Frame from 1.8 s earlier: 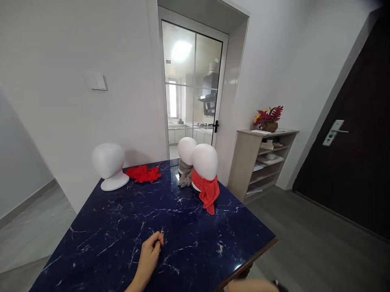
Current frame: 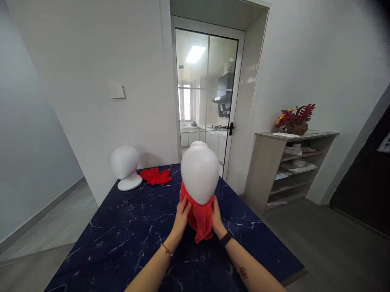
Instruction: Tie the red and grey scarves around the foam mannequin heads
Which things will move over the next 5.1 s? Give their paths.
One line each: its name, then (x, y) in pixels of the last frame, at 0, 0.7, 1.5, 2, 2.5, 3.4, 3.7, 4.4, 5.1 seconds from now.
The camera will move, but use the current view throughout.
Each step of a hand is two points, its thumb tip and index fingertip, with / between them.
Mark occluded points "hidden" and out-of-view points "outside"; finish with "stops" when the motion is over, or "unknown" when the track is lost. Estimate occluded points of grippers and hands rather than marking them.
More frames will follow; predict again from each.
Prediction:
white foam mannequin head: (200, 177) (163, 192) stops
coral red scarf: (200, 215) (164, 236) (165, 237) (165, 237) (165, 236) (162, 237) (163, 227) (170, 221) (161, 227)
left hand: (189, 204)/(187, 195) (157, 226)/(152, 213) (157, 227)/(152, 214) (159, 226)/(152, 213) (158, 228)/(152, 215) (154, 229)/(154, 228) (149, 227)/(147, 227) (146, 225)/(140, 224) (152, 226)/(145, 217)

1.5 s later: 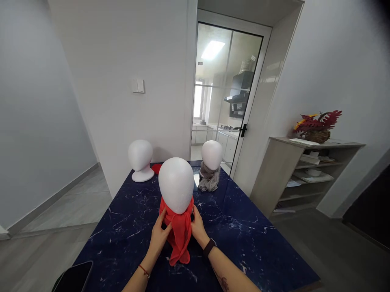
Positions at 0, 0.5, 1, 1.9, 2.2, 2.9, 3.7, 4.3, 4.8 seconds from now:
coral red scarf: (179, 230) (179, 229) (179, 229) (177, 230) (178, 220) (183, 215) (176, 220) (161, 222) (207, 244)
left hand: (172, 220)/(166, 207) (173, 219)/(166, 206) (173, 221)/(166, 207) (169, 221)/(168, 220) (164, 218)/(162, 218) (161, 217)/(156, 215) (167, 218)/(160, 209) (164, 220)/(166, 215) (156, 219)/(151, 215)
right hand: (183, 216)/(187, 202) (184, 217)/(187, 203) (185, 217)/(191, 202) (189, 217)/(182, 211) (195, 210)/(191, 207) (203, 201)/(204, 202) (198, 170)/(200, 172) (165, 221)/(155, 220) (274, 208)/(270, 203)

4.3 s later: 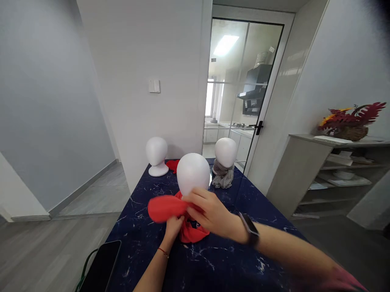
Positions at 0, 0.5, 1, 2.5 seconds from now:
white foam mannequin head: (193, 175) (193, 182) (193, 182) (150, 177)
coral red scarf: (180, 211) (224, 235) (218, 223) (219, 212)
left hand: (180, 211)/(182, 206) (173, 210)/(168, 205) (173, 210)/(167, 204) (160, 194)/(144, 188)
right hand: (188, 207)/(179, 205) (297, 204)/(292, 200) (228, 223)/(221, 209) (246, 191)/(245, 188)

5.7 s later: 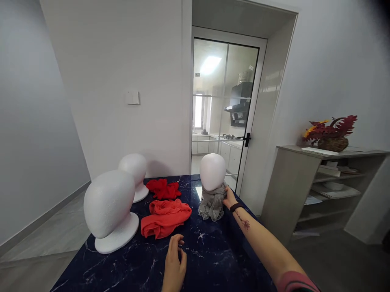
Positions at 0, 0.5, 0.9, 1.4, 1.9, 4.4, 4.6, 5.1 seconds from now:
white foam mannequin head: hidden (194, 210) (172, 235) (168, 230) (167, 231) (170, 228) stops
grey sheer scarf: hidden (194, 275) outside outside outside (172, 256) (174, 265) (174, 276)
left hand: (182, 251)/(185, 238) (167, 248)/(167, 231) (153, 259)/(157, 241) (156, 262)/(153, 248) outside/(179, 282) (134, 266)/(127, 263) (133, 266)/(127, 264) (151, 267)/(136, 242)

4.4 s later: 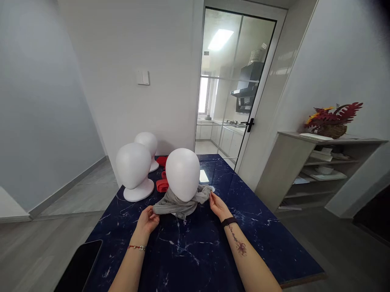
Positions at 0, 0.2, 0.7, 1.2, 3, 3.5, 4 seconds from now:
grey sheer scarf: (181, 206) (183, 211) (183, 215) (170, 222) (170, 231) (151, 197) (206, 228)
left hand: (155, 208)/(150, 206) (154, 208)/(150, 206) (168, 208)/(154, 195) (154, 203)/(156, 199) (180, 214)/(167, 195) stops
right hand: (210, 192)/(211, 190) (212, 192)/(211, 189) (198, 203)/(198, 197) (212, 189)/(209, 192) (214, 195)/(220, 197) (165, 136)/(160, 134) (235, 204)/(234, 202)

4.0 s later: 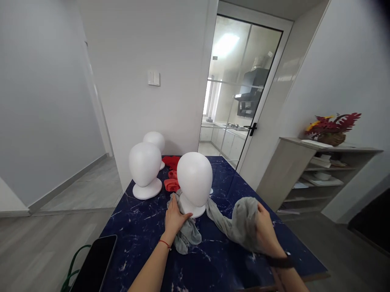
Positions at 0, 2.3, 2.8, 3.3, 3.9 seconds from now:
white foam mannequin head: (194, 182) (134, 201) stops
grey sheer scarf: (225, 224) (198, 217) (196, 216) (203, 215) (203, 215)
left hand: (190, 213)/(175, 194) (144, 223)/(132, 209) (145, 228)/(133, 216) (205, 234)/(211, 232) (183, 204)/(186, 206)
right hand: (246, 204)/(244, 202) (190, 217)/(190, 205) (188, 214)/(190, 200) (199, 206)/(195, 202) (217, 196)/(215, 195)

